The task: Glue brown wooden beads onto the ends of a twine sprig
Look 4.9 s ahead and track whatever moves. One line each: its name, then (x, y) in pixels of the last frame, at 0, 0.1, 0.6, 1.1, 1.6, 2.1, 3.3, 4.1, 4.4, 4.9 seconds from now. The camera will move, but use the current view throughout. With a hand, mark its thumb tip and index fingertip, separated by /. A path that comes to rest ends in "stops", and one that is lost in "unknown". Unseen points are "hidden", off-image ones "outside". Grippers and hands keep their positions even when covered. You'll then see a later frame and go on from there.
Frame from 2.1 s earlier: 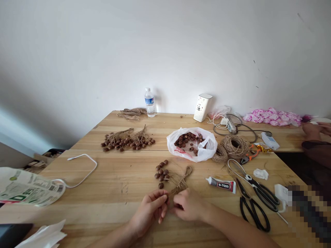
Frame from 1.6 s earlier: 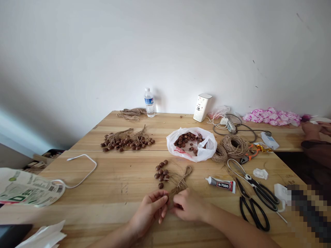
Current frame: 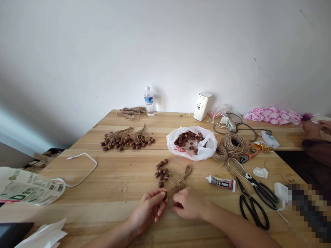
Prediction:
left hand: (166, 192)/(168, 193) (166, 193)/(168, 193) (172, 202)/(171, 196) (167, 195)/(168, 193) (166, 194)/(167, 193) (166, 193)/(167, 194) (166, 189)/(169, 193) (167, 190)/(168, 193) (167, 190)/(167, 193) (163, 190)/(160, 187)

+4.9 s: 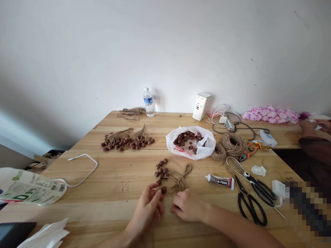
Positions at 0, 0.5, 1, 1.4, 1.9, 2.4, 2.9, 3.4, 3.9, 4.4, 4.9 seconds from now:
hollow brown bead half: hidden hidden hidden hidden hidden hidden hidden hidden (170, 205) (171, 206) (171, 213)
left hand: (163, 189)/(159, 186) (167, 220)/(176, 225) (167, 223)/(170, 225) (165, 229)/(157, 232) (169, 212)/(176, 212) (170, 209)/(175, 214) (170, 209)/(174, 214) (178, 217)/(183, 215) (172, 206)/(176, 201) (171, 202)/(174, 204) (172, 216)/(177, 222)
right hand: (172, 210)/(176, 205) (183, 213)/(186, 214) (196, 145)/(192, 146) (181, 144)/(182, 142) (186, 149)/(184, 148) (189, 144)/(190, 140) (190, 146)/(190, 146) (172, 226)/(174, 225) (176, 208)/(176, 208) (179, 208)/(177, 214) (179, 207)/(179, 205)

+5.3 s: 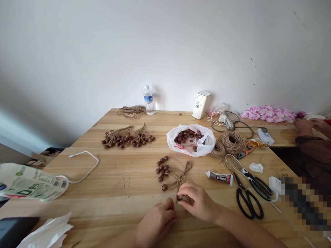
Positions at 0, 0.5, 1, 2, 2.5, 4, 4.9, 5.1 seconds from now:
hollow brown bead half: (179, 198) (176, 202) (172, 197) (170, 193) stops
hollow brown bead half: (173, 213) (173, 220) stops
B-7000 glue tube: (220, 177) (220, 177) (220, 177) (183, 187) stops
left hand: (174, 218)/(174, 226) (176, 207)/(179, 195) (172, 198)/(173, 194) (168, 193)/(172, 190) stops
right hand: (181, 200)/(178, 198) (177, 204)/(174, 199) (197, 183)/(198, 178) (190, 185)/(183, 184) (187, 184)/(183, 186) (189, 182)/(184, 185) (188, 182)/(184, 186) (189, 184)/(185, 188)

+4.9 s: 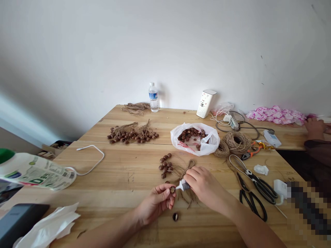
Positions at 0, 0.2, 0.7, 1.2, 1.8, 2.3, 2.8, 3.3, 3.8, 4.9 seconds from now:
B-7000 glue tube: (188, 184) (188, 185) (189, 188) (189, 190) (190, 194) (189, 195) (190, 195) (190, 194) stops
right hand: (192, 181)/(188, 184) (192, 182)/(188, 186) (192, 190)/(189, 189) (191, 193)/(191, 192) (191, 194)/(194, 200) (188, 196)/(192, 202) (190, 196)/(193, 199) (191, 197)/(192, 199) (191, 197)/(184, 186) (191, 197)/(182, 186)

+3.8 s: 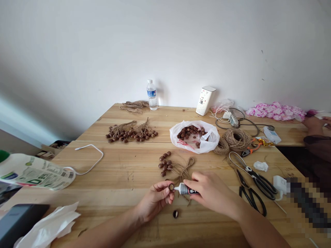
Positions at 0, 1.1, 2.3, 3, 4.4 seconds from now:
right hand: (191, 195)/(184, 184) (190, 195)/(182, 183) (186, 193)/(190, 193) (188, 193)/(192, 196) (190, 191)/(184, 182)

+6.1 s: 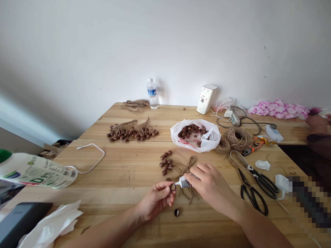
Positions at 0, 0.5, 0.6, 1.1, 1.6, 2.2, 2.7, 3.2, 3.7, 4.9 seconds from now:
B-7000 glue tube: (189, 181) (189, 182) (188, 182) (186, 183) (188, 181) (189, 186) (190, 188) (190, 189) (189, 190) (189, 194)
right hand: (192, 178)/(188, 180) (192, 178)/(187, 179) (192, 179)/(186, 178) (189, 180)/(184, 179) (191, 179)/(186, 178) (192, 189)/(190, 187) (193, 191)/(193, 191) (194, 193)/(192, 192) (191, 194)/(193, 194) (192, 191)/(199, 200)

